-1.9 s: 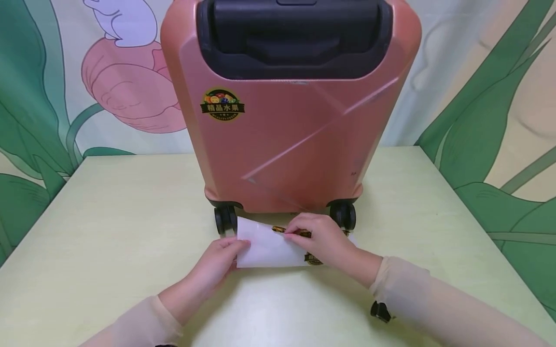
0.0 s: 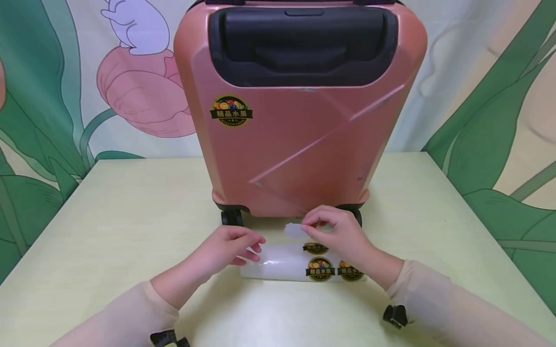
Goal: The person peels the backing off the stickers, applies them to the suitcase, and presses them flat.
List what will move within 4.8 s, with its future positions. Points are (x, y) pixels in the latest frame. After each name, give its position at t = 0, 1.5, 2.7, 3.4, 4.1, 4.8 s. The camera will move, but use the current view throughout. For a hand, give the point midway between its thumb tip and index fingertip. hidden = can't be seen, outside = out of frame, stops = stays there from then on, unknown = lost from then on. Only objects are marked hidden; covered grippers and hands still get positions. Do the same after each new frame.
round black and gold fruit sticker: (296, 230) (294, 212) (294, 197) (291, 180) (296, 160) (295, 129)
left hand: (263, 235) (282, 217) (279, 200) (275, 186) (263, 170) (257, 149)
right hand: (300, 226) (306, 206) (307, 200) (305, 187) (312, 169) (313, 142)

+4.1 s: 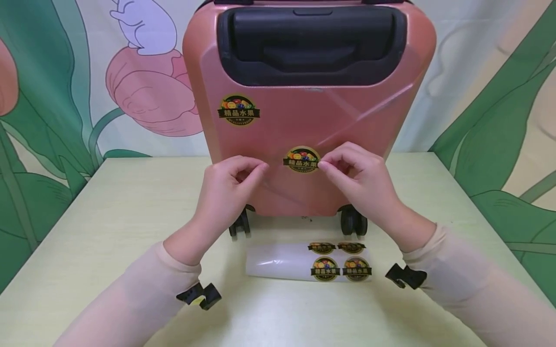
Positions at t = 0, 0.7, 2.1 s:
round black and gold fruit sticker: (302, 160) (302, 129) (299, 112)
left hand: (269, 170) (263, 148) (289, 98)
right hand: (318, 169) (320, 142) (316, 124)

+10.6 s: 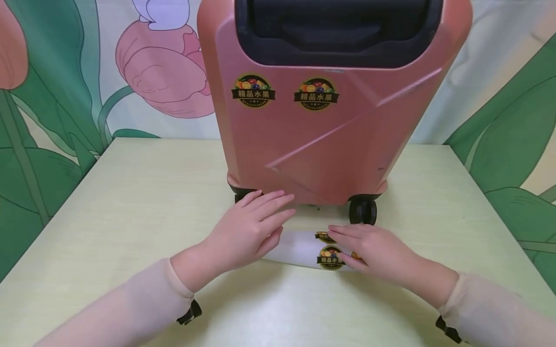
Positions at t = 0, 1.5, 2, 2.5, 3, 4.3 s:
white glossy sticker backing sheet: (309, 250) (303, 237) (296, 239) (291, 230) (285, 232) (286, 236)
round black and gold fruit sticker: (330, 257) (323, 242) (318, 240) (315, 234) (315, 235) hidden
left hand: (287, 215) (305, 257) (306, 246) (307, 240) stops
right hand: (329, 239) (325, 236) (320, 234) (312, 240) (311, 237) (315, 231)

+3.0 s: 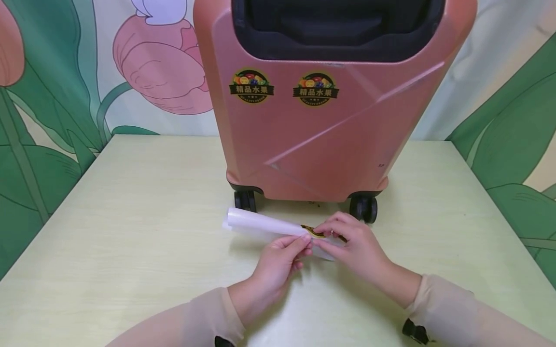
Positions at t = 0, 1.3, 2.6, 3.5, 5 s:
white glossy sticker backing sheet: (285, 229) (286, 233) (306, 235) stops
round black and gold fruit sticker: (314, 232) hidden (324, 224) (313, 221) (292, 185)
left hand: (310, 232) (309, 236) (311, 252) (301, 223) (279, 192)
right hand: (311, 235) (315, 228) (327, 214) (314, 228) (307, 190)

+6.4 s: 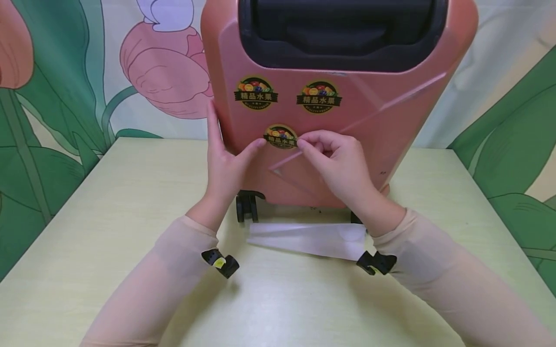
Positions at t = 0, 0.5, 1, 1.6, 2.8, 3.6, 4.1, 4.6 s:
left hand: (239, 119) (241, 119) (242, 117) (243, 116) (248, 125) (254, 131) (274, 149) (280, 170)
right hand: (296, 148) (294, 148) (294, 148) (295, 147) (296, 148) (310, 138) (344, 85) (341, 79)

